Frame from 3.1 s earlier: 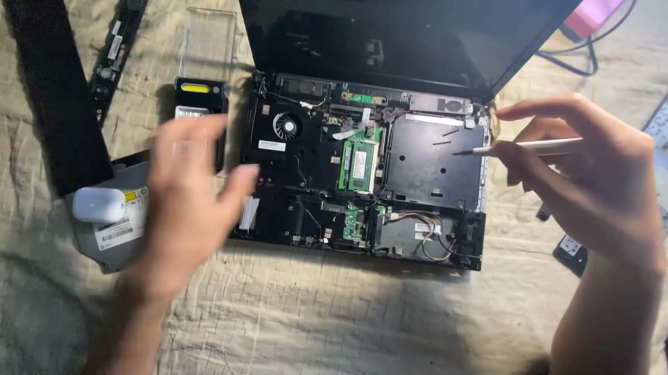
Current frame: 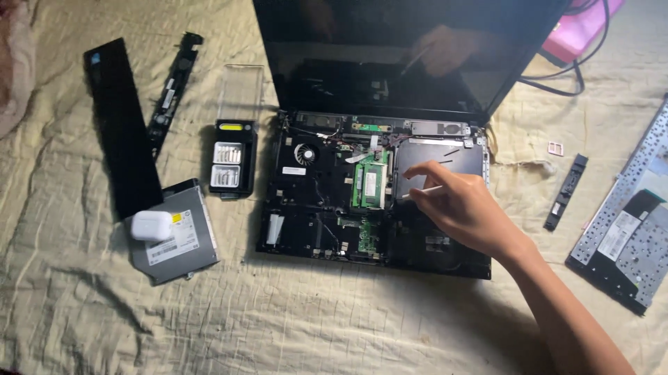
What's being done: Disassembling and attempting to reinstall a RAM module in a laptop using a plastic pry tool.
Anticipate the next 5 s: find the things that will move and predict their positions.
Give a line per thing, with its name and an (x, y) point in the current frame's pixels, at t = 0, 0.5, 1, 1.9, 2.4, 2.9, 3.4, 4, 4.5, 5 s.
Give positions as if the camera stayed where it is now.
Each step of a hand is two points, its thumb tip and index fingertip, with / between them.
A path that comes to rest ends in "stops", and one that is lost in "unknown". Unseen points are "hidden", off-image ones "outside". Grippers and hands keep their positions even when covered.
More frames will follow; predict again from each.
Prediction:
white pen-shaped pry tool: (430, 191) (425, 181) (420, 171) (418, 161) (434, 155) (422, 160) (408, 166) (405, 167) (398, 195) (399, 200)
green RAM module with white label: (373, 184) (373, 184) (373, 184) (373, 184) (373, 184) (323, 170) hidden hidden hidden hidden
left hand: outside (348, 173)/(364, 166) (358, 175)/(368, 164) (373, 185)/(372, 170) (360, 180)/(353, 183) (318, 177)/(313, 173) (359, 169)/(362, 156) (354, 166)/(361, 149) stops
right hand: (415, 200)/(407, 177) (397, 192)/(395, 164) (410, 174)/(412, 176) (413, 164)/(411, 161) (429, 155)/(425, 151) (415, 162)/(416, 158) (397, 171)/(398, 166) (392, 172)/(393, 164) (385, 203)/(387, 200) (385, 210)/(387, 205)

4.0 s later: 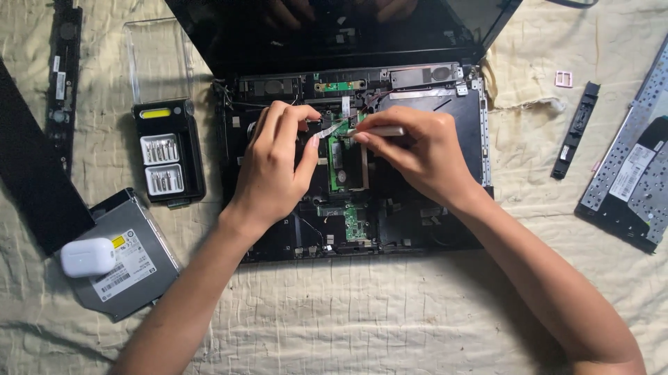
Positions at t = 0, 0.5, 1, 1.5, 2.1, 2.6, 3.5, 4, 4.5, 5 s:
white pen-shaped pry tool: (375, 132) (372, 170) (373, 176) (388, 148) (381, 155) (380, 156) (382, 153) (380, 157) (385, 148) (399, 133)
green RAM module with gray label: (340, 164) (340, 164) (340, 164) (340, 164) (340, 164) (340, 164) (345, 169) (328, 165) (106, 158) (112, 163)
left hand: (312, 140)/(315, 117) (311, 139)/(315, 117) (309, 139)/(312, 116) (324, 180)/(321, 176) (352, 210)/(322, 166) (335, 194)/(332, 165) (336, 182)/(331, 176) (316, 163)/(316, 169) (83, 157)/(84, 154) (249, 165)/(257, 135)
right hand: (360, 141)/(360, 131) (356, 182)/(358, 178) (358, 191)/(360, 184) (373, 151)/(379, 150) (367, 160)/(373, 156) (368, 161)/(372, 158) (369, 160)/(371, 156) (369, 169)/(363, 160) (371, 157)/(368, 149) (385, 133)/(391, 135)

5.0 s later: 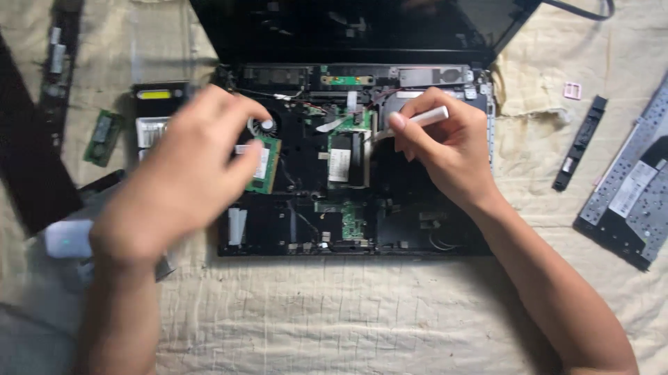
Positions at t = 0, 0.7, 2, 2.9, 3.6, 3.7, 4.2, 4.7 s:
white pen-shaped pry tool: (410, 124) (594, 103) (503, 144) (489, 151) (480, 147) (480, 145) (481, 145) (491, 142)
green RAM module with white label: (264, 165) (272, 159) (445, 152) (434, 153) (427, 157) stops
left hand: (255, 147)/(265, 116) (275, 181)/(273, 137) (446, 221)/(453, 161) (444, 237)/(446, 178) (458, 259)/(450, 176) (461, 260)/(449, 176) (446, 257)/(456, 181) (443, 258)/(456, 186)
right hand: (395, 122)/(401, 125) (602, 100)/(600, 68) (485, 149)/(498, 147) (474, 153)/(485, 152) (466, 151)/(472, 130) (467, 151)/(472, 132) (461, 148)/(468, 146) (467, 147)/(471, 121)

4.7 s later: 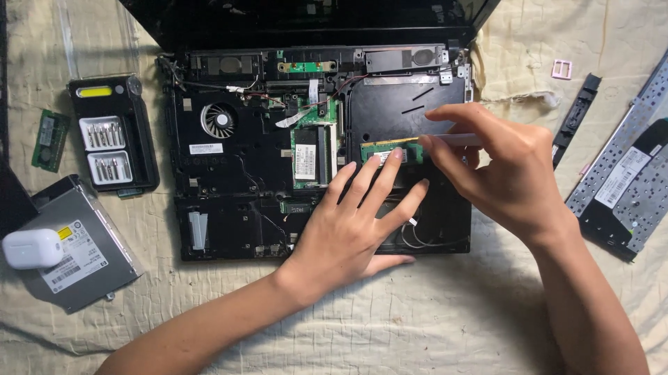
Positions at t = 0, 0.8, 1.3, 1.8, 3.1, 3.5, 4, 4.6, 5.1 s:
white pen-shaped pry tool: (454, 140) (455, 135) (466, 147) (459, 147) (463, 143) (464, 145) (473, 143) (458, 142) (443, 140)
left hand: (410, 257)/(421, 184) (412, 254)/(409, 182) (408, 253)/(404, 187) (407, 254)/(401, 190) (405, 256)/(403, 189) (404, 257)/(402, 190) (405, 256)/(401, 191) (400, 253)/(402, 196) (397, 254)/(405, 193)
right hand: (430, 144)/(432, 115) (440, 145)/(443, 133) (443, 144)/(453, 142) (438, 146)/(446, 143) (445, 143)/(455, 142) (445, 146)/(455, 144) (451, 146)/(463, 142) (434, 126)/(416, 100) (419, 124)/(440, 138)

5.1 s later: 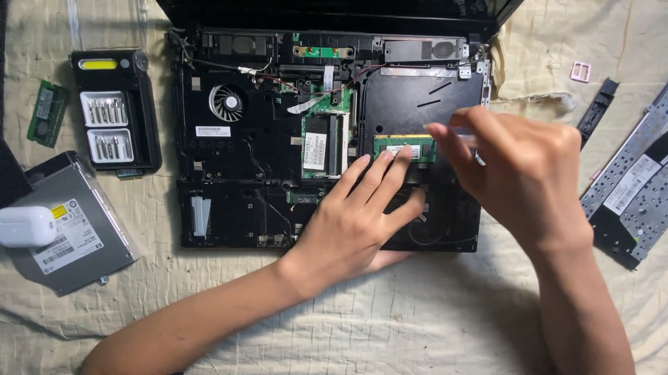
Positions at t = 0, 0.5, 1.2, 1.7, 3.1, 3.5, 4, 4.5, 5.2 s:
white pen-shaped pry tool: (464, 135) (477, 134) (513, 128) (494, 138) (485, 141) (484, 143) (482, 142) stops
green RAM module with white label: (404, 149) (410, 148) (415, 148) stops
left hand: (405, 248)/(419, 188) (409, 247)/(419, 189) (412, 254)/(427, 181) stops
right hand: (440, 117)/(462, 133) (465, 135)/(472, 78) (491, 134)/(510, 119) (474, 141)/(478, 133) (462, 145)/(465, 138) (461, 144)/(466, 138) stops

